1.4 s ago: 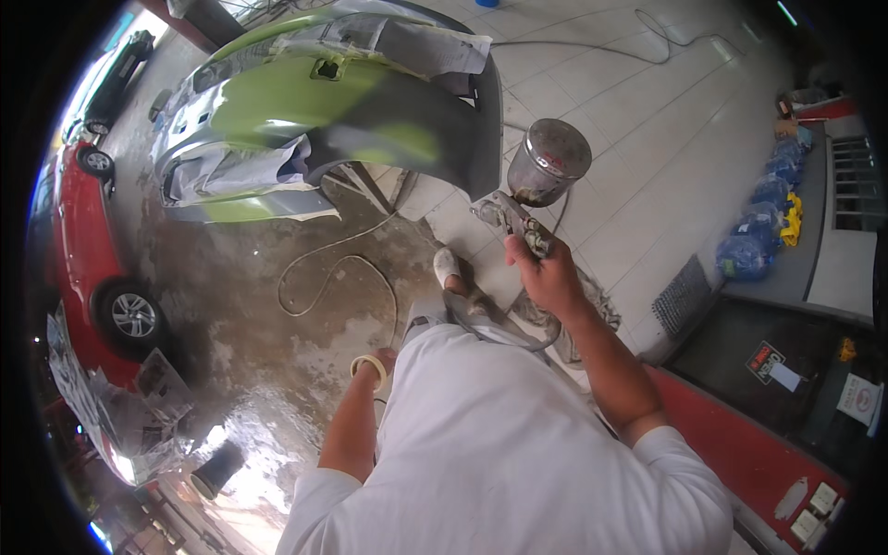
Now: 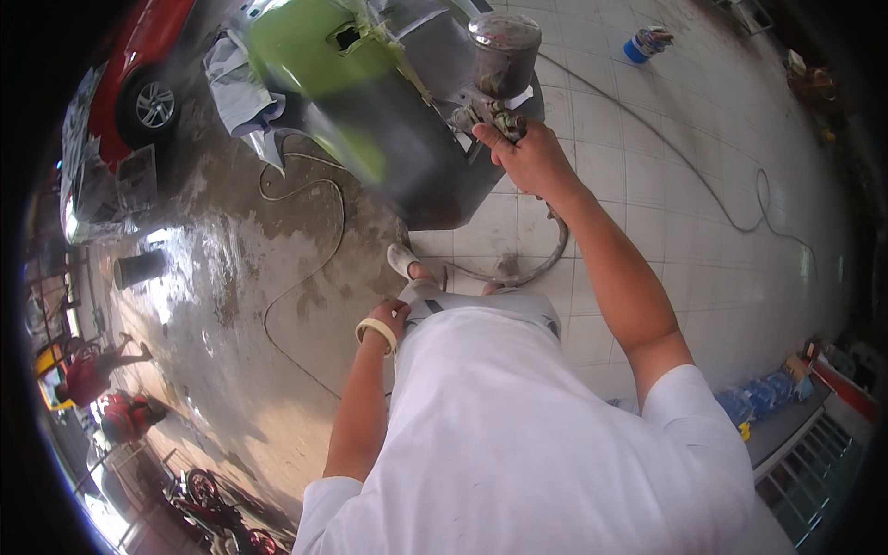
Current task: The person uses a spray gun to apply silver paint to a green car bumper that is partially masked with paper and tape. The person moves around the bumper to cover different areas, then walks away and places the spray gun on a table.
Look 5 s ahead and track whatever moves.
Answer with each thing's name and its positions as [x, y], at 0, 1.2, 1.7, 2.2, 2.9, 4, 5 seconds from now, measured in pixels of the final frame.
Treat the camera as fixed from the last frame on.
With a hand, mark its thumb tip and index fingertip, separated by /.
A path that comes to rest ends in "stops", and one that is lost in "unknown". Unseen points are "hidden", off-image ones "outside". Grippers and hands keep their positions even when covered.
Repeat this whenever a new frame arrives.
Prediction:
metal spray gun with paint cup: [499, 92] [463, 96] [449, 80] [554, 59] [648, 19] outside outside
long dark air hose: [544, 269] [571, 229] [564, 218] [620, 211] [672, 164] [591, 79] [555, 41]
left hand: [405, 308]/[400, 303] [425, 341]/[429, 345] [471, 324]/[472, 325] [452, 334]/[455, 336] [551, 190]/[546, 198] [543, 147]/[545, 155] [606, 128]/[607, 140]
right hand: [473, 127]/[488, 140] [466, 140]/[470, 129] [462, 118]/[460, 110] [559, 95]/[560, 102] [666, 46]/[649, 42] outside outside

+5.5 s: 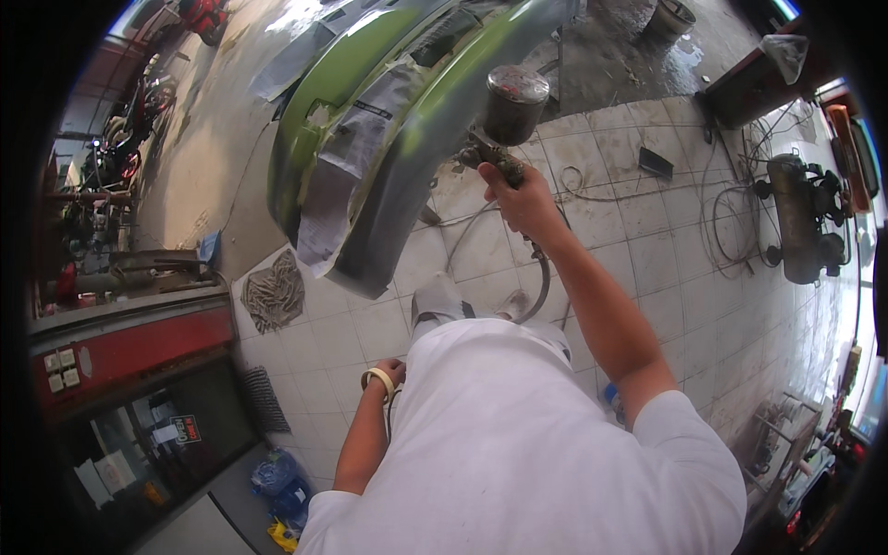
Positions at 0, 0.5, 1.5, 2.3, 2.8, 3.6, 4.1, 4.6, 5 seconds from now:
metal spray gun with paint cup: [505, 130] [481, 105] outside outside outside [455, 31] [422, 28] [402, 55] [457, 1]
long dark air hose: [541, 298] [565, 287] [611, 195] [623, 154] [626, 140] [660, 191] [663, 179] [662, 173] [667, 161]
left hand: [405, 365]/[403, 369] [422, 324]/[421, 330] [431, 323]/[436, 317] [506, 289]/[502, 298] [516, 296]/[505, 305] [487, 331]/[489, 331] stops
right hand: [480, 164]/[485, 176] [461, 151]/[469, 150] [555, 14]/[568, 35] outside/[576, 3] outside [464, 59]/[488, 70] [428, 56]/[450, 61] [399, 60]/[434, 63] [456, 14]/[484, 18]

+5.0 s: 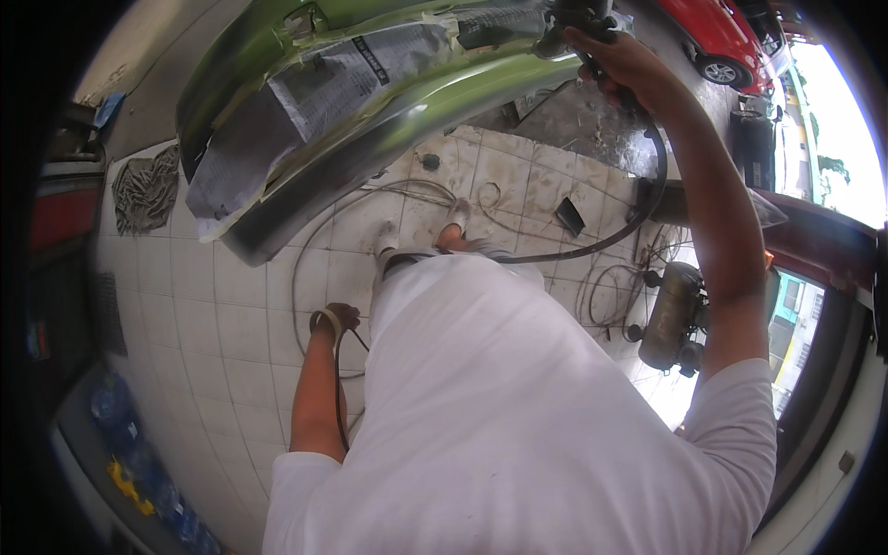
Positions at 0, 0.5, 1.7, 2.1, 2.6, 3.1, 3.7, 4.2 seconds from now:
metal spray gun with paint cup: [574, 19] [642, 29] [590, 7] [532, 3] [493, 12] [647, 164] [710, 194] [686, 107]
long dark air hose: [599, 246] [612, 226] [621, 223] [607, 230] [600, 253] [543, 305] [579, 282] [551, 189]
left hand: [356, 326]/[356, 326] [356, 319]/[360, 321] [384, 305]/[382, 307] [369, 315]/[370, 313] [359, 323]/[361, 318] [346, 304]/[347, 304] [473, 214]/[463, 216] [449, 233]/[435, 236]
right hand: [565, 33]/[577, 53] [628, 38]/[633, 53] [590, 18]/[597, 32] [527, 12]/[565, 44] [509, 14]/[520, 45] [644, 188]/[629, 196] [706, 199]/[687, 207] [679, 108]/[668, 109]

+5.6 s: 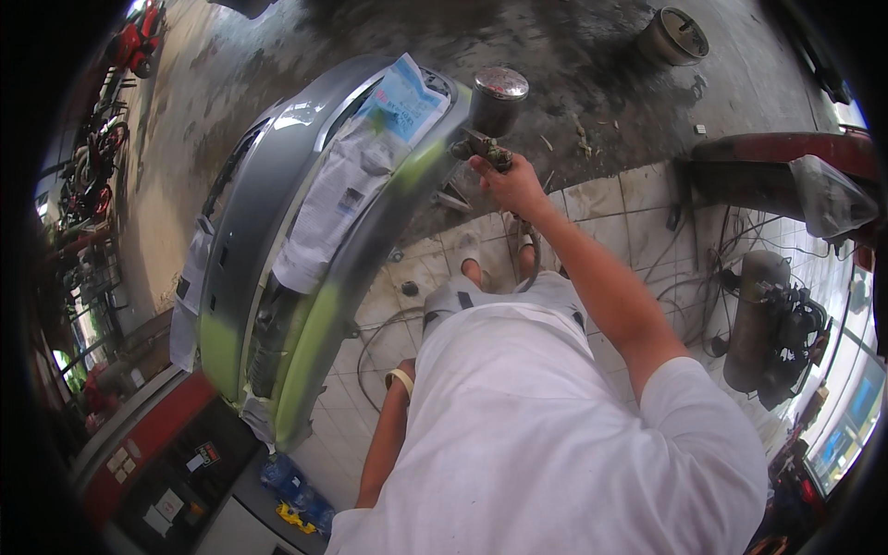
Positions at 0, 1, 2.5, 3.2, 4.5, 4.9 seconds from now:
metal spray gun with paint cup: [490, 126] [547, 99] [510, 20] [486, 32] [464, 44] [472, 60]
long dark air hose: [533, 275] [605, 255] [599, 146] [501, 217] [509, 127] [510, 127]
left hand: [425, 364]/[422, 362] [435, 347]/[436, 353] [520, 277]/[519, 279] [550, 192]/[556, 200] [684, 216]/[684, 221] [688, 218]/[687, 224]
right hand: [470, 161]/[476, 165] [538, 132]/[546, 144] [540, 37]/[531, 35] [522, 41]/[509, 40] [485, 56]/[482, 61] [500, 69]/[494, 70]

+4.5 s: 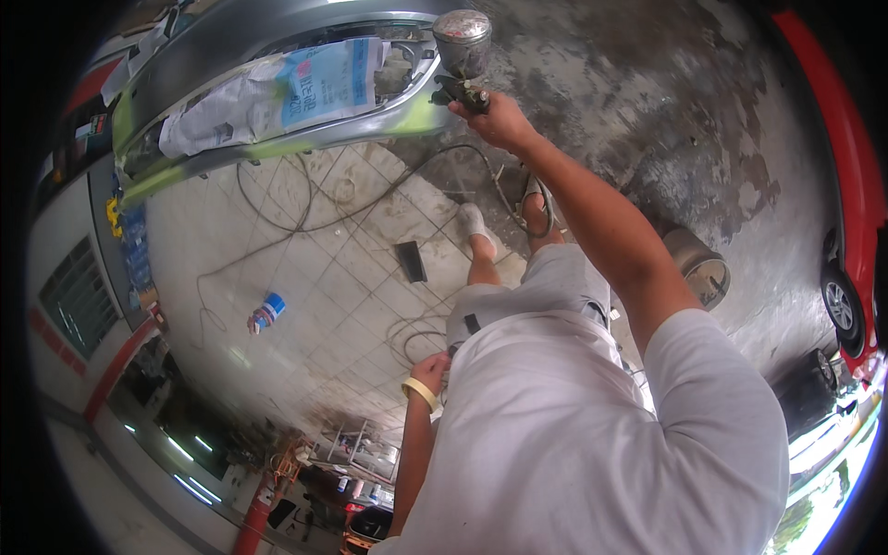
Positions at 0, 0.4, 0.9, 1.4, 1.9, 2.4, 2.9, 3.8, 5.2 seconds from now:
metal spray gun with paint cup: [462, 72] [457, 88] [457, 100] [468, 113] [413, 141] [494, 53] [321, 77] [172, 205] [72, 159]
long dark air hose: [451, 147] [454, 147] [448, 151] [441, 158] [462, 287] [561, 240] [546, 219] [439, 203] [174, 232]
left hand: [443, 356]/[446, 354] [444, 360]/[447, 358] [432, 361]/[436, 360] [415, 353]/[421, 351] [428, 295]/[423, 269] [458, 279]/[461, 265] [440, 331]/[440, 320] [390, 310]/[392, 309] [180, 287]/[180, 282]
right hand: [447, 108]/[457, 102] [456, 127]/[464, 117] [451, 142]/[461, 129] [441, 149]/[459, 138] [387, 189]/[404, 186] [464, 121]/[478, 124] [343, 169]/[374, 159] [188, 242]/[203, 232] [78, 169]/[91, 162]

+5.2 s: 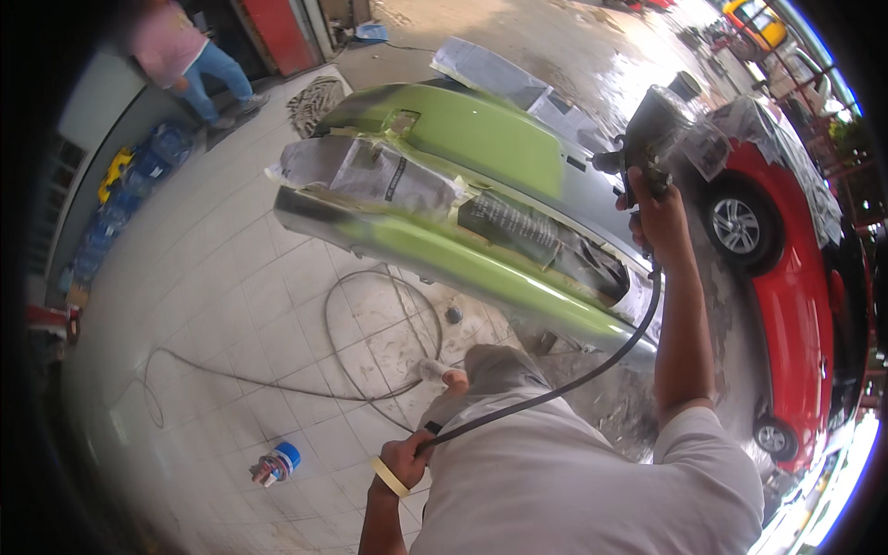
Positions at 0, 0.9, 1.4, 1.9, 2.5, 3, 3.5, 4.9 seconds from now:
metal spray gun with paint cup: [647, 150] [533, 52] [515, 49] [501, 46] [504, 48] [560, 75] [477, 38] [272, 110]
long dark air hose: [576, 383] [438, 259] [324, 204] [284, 187] [287, 193] [317, 190] [304, 229] [176, 223]
left hand: [431, 448]/[432, 440] [265, 285]/[276, 287] [218, 209]/[232, 209] [201, 189]/[213, 190] [203, 197]/[216, 198] [213, 204]/[228, 207] [197, 229]/[214, 225] [169, 149]/[173, 152]
right hand: [630, 168]/[626, 193] [510, 65]/[521, 85] [487, 62]/[501, 78] [476, 53]/[487, 74] [483, 52]/[488, 80] [529, 75]/[535, 104] [454, 46]/[466, 70] [246, 120]/[260, 120]

